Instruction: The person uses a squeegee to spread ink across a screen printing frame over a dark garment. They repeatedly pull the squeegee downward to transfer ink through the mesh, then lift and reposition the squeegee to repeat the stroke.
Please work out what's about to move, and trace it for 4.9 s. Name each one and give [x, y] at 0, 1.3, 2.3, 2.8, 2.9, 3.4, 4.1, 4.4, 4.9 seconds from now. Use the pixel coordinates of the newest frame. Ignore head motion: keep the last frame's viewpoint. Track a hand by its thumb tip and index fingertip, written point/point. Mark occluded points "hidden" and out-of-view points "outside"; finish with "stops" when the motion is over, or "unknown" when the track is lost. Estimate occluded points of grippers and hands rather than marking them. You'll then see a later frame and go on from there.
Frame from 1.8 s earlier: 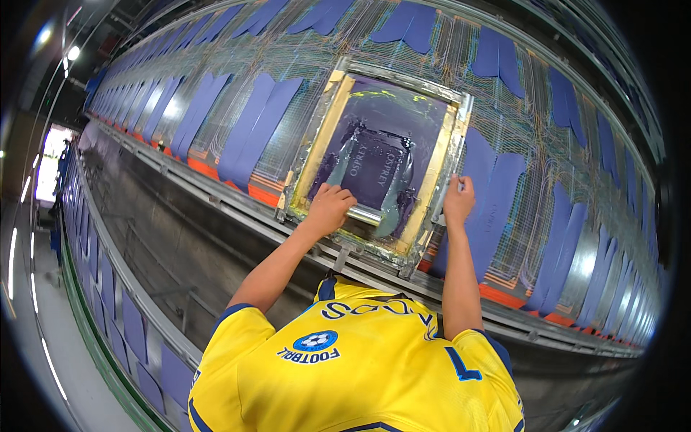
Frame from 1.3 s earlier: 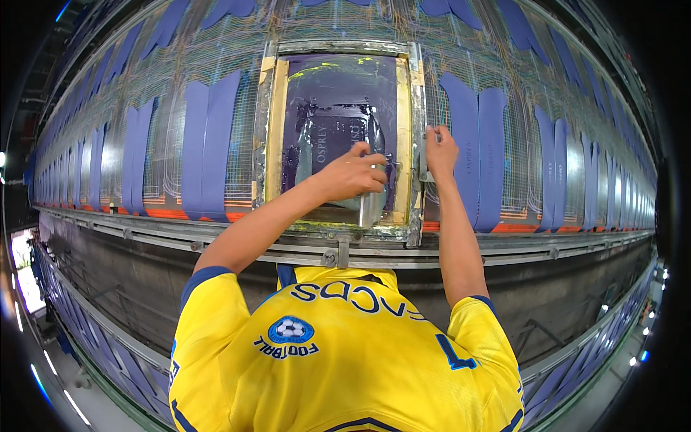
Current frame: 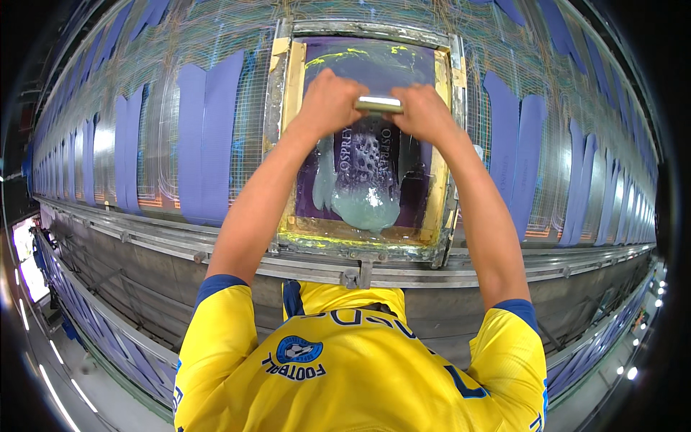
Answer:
metal-handled squeegee: [376, 104] [372, 96] [362, 239] [394, 252] [390, 271] [389, 136] [369, 151] [367, 187] [373, 91]
left hand: [363, 114]/[361, 109] [360, 103]/[359, 93] [335, 244]/[345, 232] [376, 257]/[382, 251] [369, 272]/[375, 266] [368, 147]/[365, 139] [352, 159]/[352, 148] [350, 185]/[352, 177] [363, 105]/[356, 98]
right hand: [390, 119]/[395, 111] [385, 104]/[391, 96] [489, 157]/[490, 160] [493, 171]/[493, 174] [500, 169]/[499, 173] [448, 121]/[453, 112] [391, 161]/[390, 150] [390, 188]/[385, 173] [392, 108]/[393, 99]

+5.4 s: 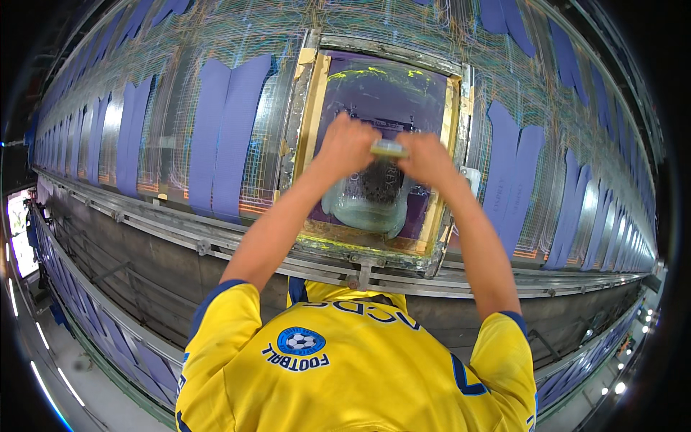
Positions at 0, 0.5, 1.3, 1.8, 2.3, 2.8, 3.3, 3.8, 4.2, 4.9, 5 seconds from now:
screen printing frame with purple mesh: [376, 149] [376, 149] [361, 146] [305, 133] [309, 127] stops
metal-handled squeegee: [385, 149] [376, 186] [325, 245] [256, 268] [255, 131] [235, 183] [227, 166] [244, 91] [238, 141] [220, 214] [224, 220]
left hand: [372, 157]/[370, 148] [362, 184]/[363, 182] [294, 241]/[305, 233] [232, 267]/[233, 262] [242, 142]/[233, 131] [223, 177]/[222, 171] [217, 164]/[214, 161] [236, 106]/[229, 102] [228, 146]/[223, 138] [211, 212]/[210, 205] [207, 218]/[208, 208]
right hand: [399, 162]/[401, 151] [389, 192]/[393, 184] [457, 181]/[460, 188] [388, 182]/[396, 185] [290, 104]/[313, 98] [254, 185]/[249, 170] [248, 170]/[240, 156] [258, 106]/[259, 98] [254, 151]/[253, 137] [224, 225]/[230, 198] [247, 189]/[269, 166]

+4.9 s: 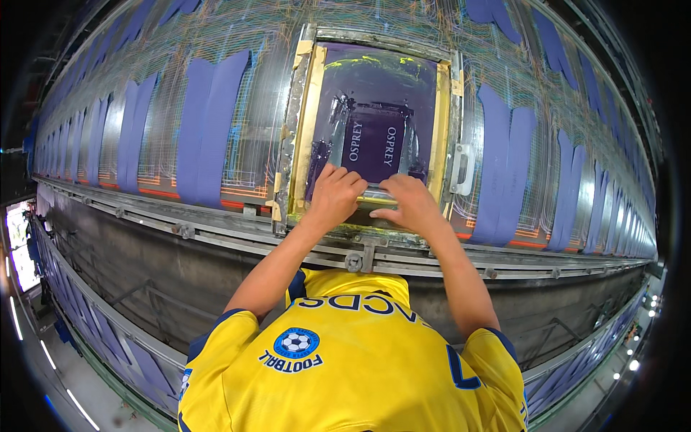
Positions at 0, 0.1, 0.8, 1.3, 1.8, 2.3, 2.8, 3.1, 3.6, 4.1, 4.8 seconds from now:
screen printing frame with purple mesh: [373, 138] [373, 138] [364, 125] [431, 123] [353, 112] stops
metal-handled squeegee: [373, 197] [377, 202] [376, 157] [496, 178] [423, 34] [344, 20] [336, 9] outside outside [332, 12] [331, 52]
left hand: [352, 197]/[361, 188] [352, 202]/[362, 190] [360, 161]/[364, 149] [488, 183]/[490, 174] [415, 38]/[413, 34] [340, 20]/[339, 18] [331, 10]/[331, 7] [334, 3]/[331, 1] [342, 1]/outside [327, 12]/[327, 10] [327, 52]/[327, 49]
right hand: [381, 206]/[389, 180] [419, 170]/[434, 153] [466, 119]/[468, 125] [539, 134]/[538, 137] [431, 38]/[433, 35] [351, 22]/[352, 18] [342, 12]/[343, 8] [341, 3]/[343, 1] [350, 3]/[350, 0] [336, 15]/[336, 11] [336, 55]/[336, 49]

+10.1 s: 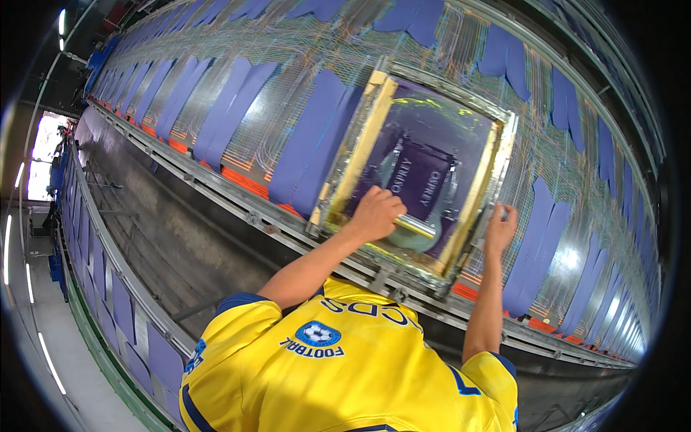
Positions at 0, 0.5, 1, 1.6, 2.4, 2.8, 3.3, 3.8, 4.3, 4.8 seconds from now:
screen printing frame with purple mesh: [417, 178] [357, 155] [343, 151] [343, 151] [343, 151] [343, 151] [343, 151] [360, 159] [300, 127] [288, 126]
metal-handled squeegee: [410, 224] [336, 220] [366, 150] [375, 163] [350, 228] [378, 150] [358, 223] [366, 214] [310, 178] [334, 167]
left hand: [387, 222]/[396, 213] [319, 219]/[325, 212] [356, 159]/[352, 149] [362, 169]/[361, 161] [336, 226]/[340, 219] [368, 158]/[364, 149] [343, 218]/[349, 211] [347, 209]/[355, 203] [298, 180]/[301, 171] [324, 175]/[318, 165]
right hand: [494, 202]/[495, 204] [444, 180]/[446, 182] [381, 155]/[395, 149] [387, 176]/[390, 170] [366, 233]/[365, 224] [385, 162]/[391, 154] [365, 230]/[371, 216] [472, 184]/[474, 192] [407, 153]/[409, 161] [410, 160]/[421, 162]

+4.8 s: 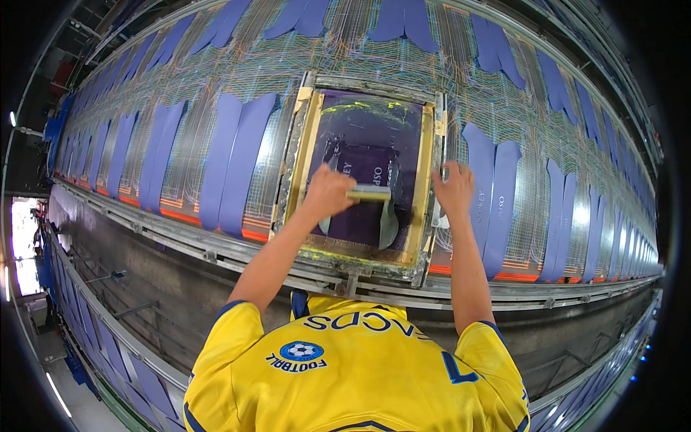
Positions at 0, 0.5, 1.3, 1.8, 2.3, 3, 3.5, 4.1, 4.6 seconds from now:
screen printing frame with purple mesh: [363, 176] [363, 176] [363, 176] [363, 176] [363, 176] [379, 174] [307, 159] [313, 170] [313, 170]
metal-handled squeegee: [365, 192] [368, 230] [376, 216] [374, 250] [385, 161] [384, 228] [311, 202] [323, 185] [320, 228]
left hand: [356, 203]/[348, 194] [357, 226]/[355, 224] [361, 216]/[361, 212] [357, 246]/[362, 242] [380, 166]/[372, 160] [360, 227]/[370, 218] [299, 206]/[299, 196] [312, 193]/[305, 183] [307, 225]/[306, 222]
right hand: [438, 167]/[448, 166] [380, 234]/[383, 224] [390, 228]/[391, 216] [387, 258]/[386, 246] [393, 170]/[400, 161] [469, 174]/[472, 177] [402, 155]/[407, 161] [390, 158]/[403, 159] [331, 234]/[331, 223]

